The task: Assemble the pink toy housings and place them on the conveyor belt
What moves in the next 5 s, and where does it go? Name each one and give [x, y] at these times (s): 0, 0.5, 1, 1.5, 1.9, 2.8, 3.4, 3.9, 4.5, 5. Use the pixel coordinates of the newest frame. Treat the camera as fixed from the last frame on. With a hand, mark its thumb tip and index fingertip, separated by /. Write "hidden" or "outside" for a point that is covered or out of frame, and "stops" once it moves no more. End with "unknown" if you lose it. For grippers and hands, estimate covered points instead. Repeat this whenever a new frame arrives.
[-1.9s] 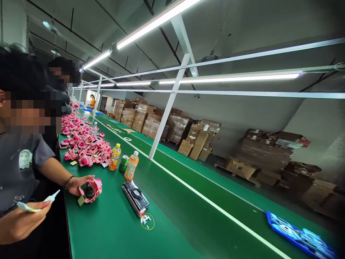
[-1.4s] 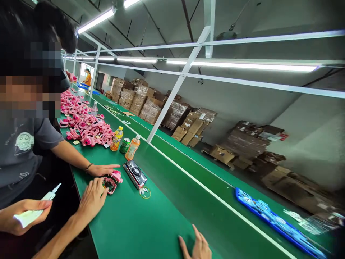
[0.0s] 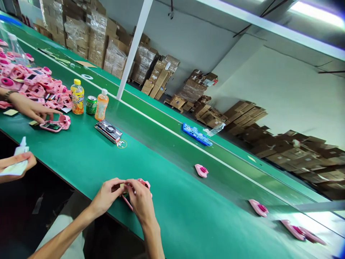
pink toy camera housing: [136, 193] [117, 191] [117, 185] [130, 186] [120, 193] [117, 180] [123, 180] [124, 187] [117, 195] [89, 199]
small yellow backing paper: hidden [122, 188] [125, 219] [153, 230] [182, 242] [182, 242] [182, 242] [193, 255] hidden hidden
left hand: [126, 186]/[128, 185] [125, 187]/[127, 183] [122, 184]/[126, 179] [124, 202]/[131, 187] [119, 211]/[130, 181] [121, 192]/[125, 197] [118, 207]/[127, 197] [118, 205]/[128, 201] [117, 207]/[125, 204] [121, 200]/[125, 184]
right hand: [128, 184]/[123, 185] [128, 184]/[124, 187] [135, 221]/[126, 215] unknown

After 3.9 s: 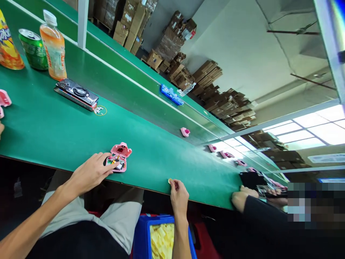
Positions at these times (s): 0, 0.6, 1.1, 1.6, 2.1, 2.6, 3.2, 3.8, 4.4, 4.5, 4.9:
pink toy camera housing: [118, 158] [116, 162] [109, 163] [108, 159] [120, 146] [119, 146] [122, 153] [126, 152] [127, 150] [141, 135] [163, 114]
left hand: [110, 169]/[120, 163] [110, 171]/[117, 167] [113, 166]/[114, 151] [111, 138]/[121, 133] [116, 138]/[119, 134] [119, 142]/[116, 135] [120, 145]/[119, 137] [122, 147]/[122, 146] [119, 148]/[118, 142] [121, 151]/[117, 141] unknown
right hand: [173, 180]/[171, 183] [170, 175]/[165, 173] [114, 144]/[123, 149] [124, 142]/[118, 135] [129, 144]/[124, 143] [127, 152]/[123, 148] [128, 155]/[126, 154] [130, 154]/[129, 155] [132, 154]/[132, 153] [141, 140]/[143, 141] [160, 115]/[163, 117]

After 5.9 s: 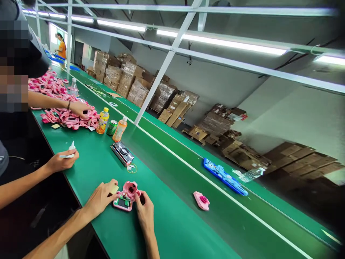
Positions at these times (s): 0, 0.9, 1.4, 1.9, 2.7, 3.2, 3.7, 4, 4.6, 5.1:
pink toy camera housing: [126, 196] [132, 219] [130, 211] [131, 212] [129, 210] [128, 213] [130, 211] [132, 215] [127, 191] [130, 181]
small yellow backing paper: [114, 189] [121, 209] hidden hidden hidden hidden hidden hidden hidden hidden
left hand: [120, 193]/[118, 187] [125, 211]/[127, 211] [123, 211]/[129, 202] [122, 233]/[133, 211] [123, 220]/[130, 212] [123, 212]/[125, 218] [120, 229]/[130, 224] [119, 229]/[131, 226] [115, 183]/[117, 176] [124, 169]/[131, 171]
right hand: [134, 192]/[132, 195] [127, 212]/[122, 214] unknown

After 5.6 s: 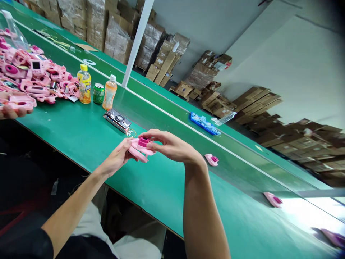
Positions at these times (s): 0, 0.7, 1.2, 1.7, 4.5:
pink toy camera housing: [140, 148] [142, 146] [148, 153] [152, 165] [186, 151]
left hand: [131, 139]/[139, 141] [133, 141]/[135, 138] [138, 147]/[137, 144] [135, 160]/[136, 158] [123, 174]/[121, 164]
right hand: [144, 145]/[137, 139] [141, 151]/[139, 150] [150, 158]/[143, 156] [144, 171]/[144, 171] [157, 189]/[159, 183]

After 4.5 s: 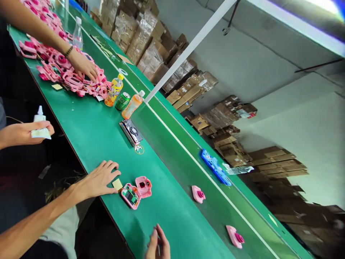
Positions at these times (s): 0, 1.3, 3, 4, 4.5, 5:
small yellow backing paper: [117, 185] [125, 177] hidden hidden hidden hidden
left hand: [118, 188]/[120, 176] [130, 179]/[126, 176] [124, 188]/[124, 182] [132, 194]/[133, 189] [127, 192]/[130, 194] [127, 194]/[130, 195]
right hand: [148, 220]/[151, 213] [130, 173]/[128, 177] [148, 227]/[152, 215] [133, 194]/[133, 192] [138, 201]/[132, 193] [129, 203]/[123, 195]

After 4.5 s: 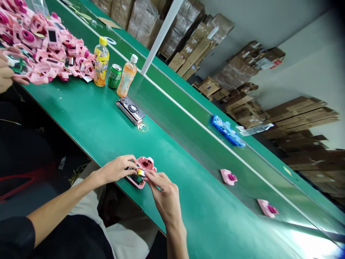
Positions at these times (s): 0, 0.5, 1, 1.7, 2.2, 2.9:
pink toy camera housing: [142, 172] [141, 170] [142, 171] [146, 154] [163, 150] [173, 160]
left hand: [136, 171]/[139, 172] [136, 172]/[139, 173] [133, 178]/[142, 173] [128, 148]/[137, 137] [158, 138]/[163, 132] [168, 153]/[164, 141]
right hand: [148, 177]/[140, 172] [139, 181]/[132, 174] [157, 177]/[149, 176] [157, 154]/[152, 142] [166, 142]/[156, 131] [184, 170]/[172, 163]

